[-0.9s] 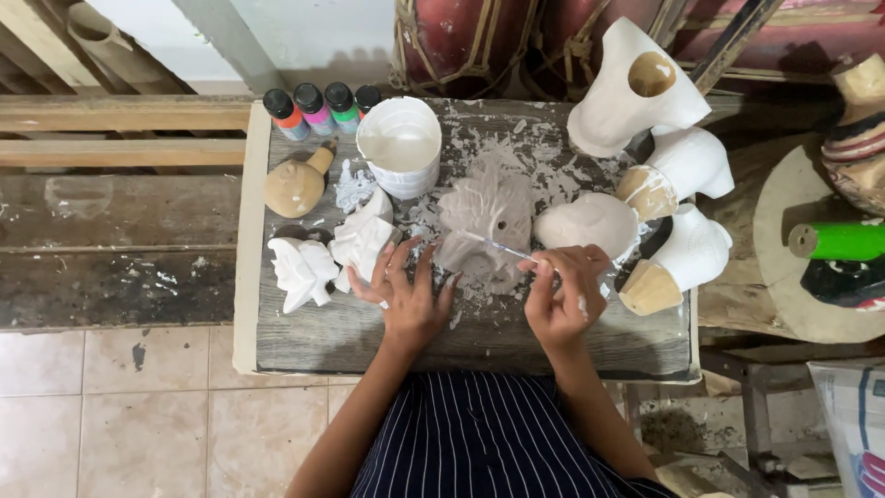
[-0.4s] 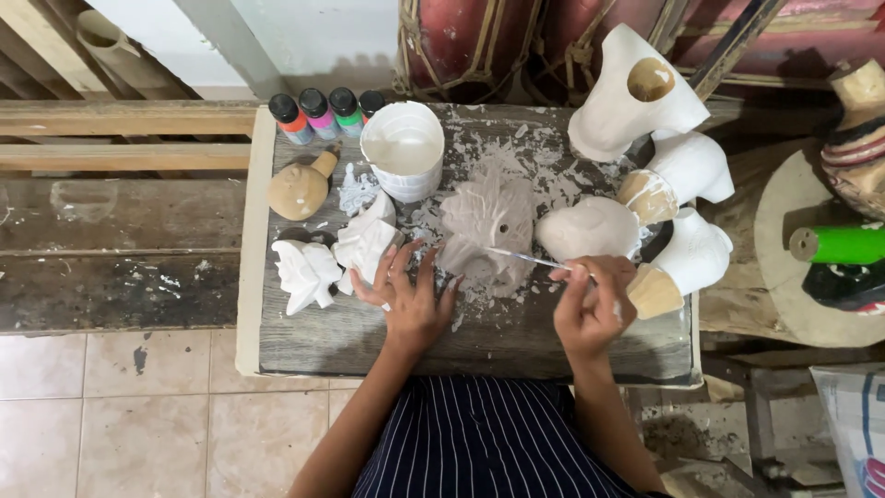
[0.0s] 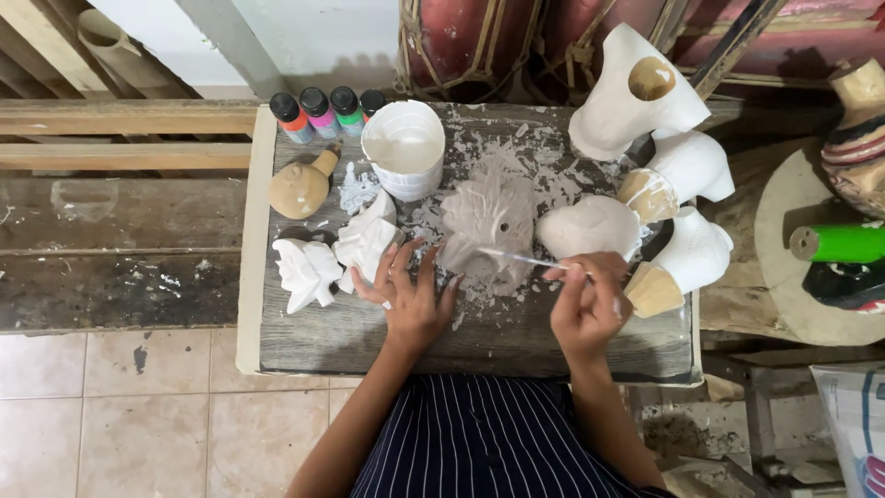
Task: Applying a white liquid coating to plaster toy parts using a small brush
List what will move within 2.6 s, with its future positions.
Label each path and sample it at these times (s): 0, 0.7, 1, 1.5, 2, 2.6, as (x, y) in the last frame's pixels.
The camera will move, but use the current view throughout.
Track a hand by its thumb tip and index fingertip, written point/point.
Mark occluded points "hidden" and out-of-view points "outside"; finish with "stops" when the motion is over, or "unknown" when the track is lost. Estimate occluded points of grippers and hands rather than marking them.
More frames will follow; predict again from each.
small thin paintbrush: (527, 259) (515, 245) (507, 243) (506, 263) (523, 273) (543, 271)
right hand: (571, 267)/(557, 270) (549, 244)/(539, 250) (543, 241)/(531, 246) (548, 259)/(535, 264) (561, 276)/(548, 281) (590, 278)/(579, 276)

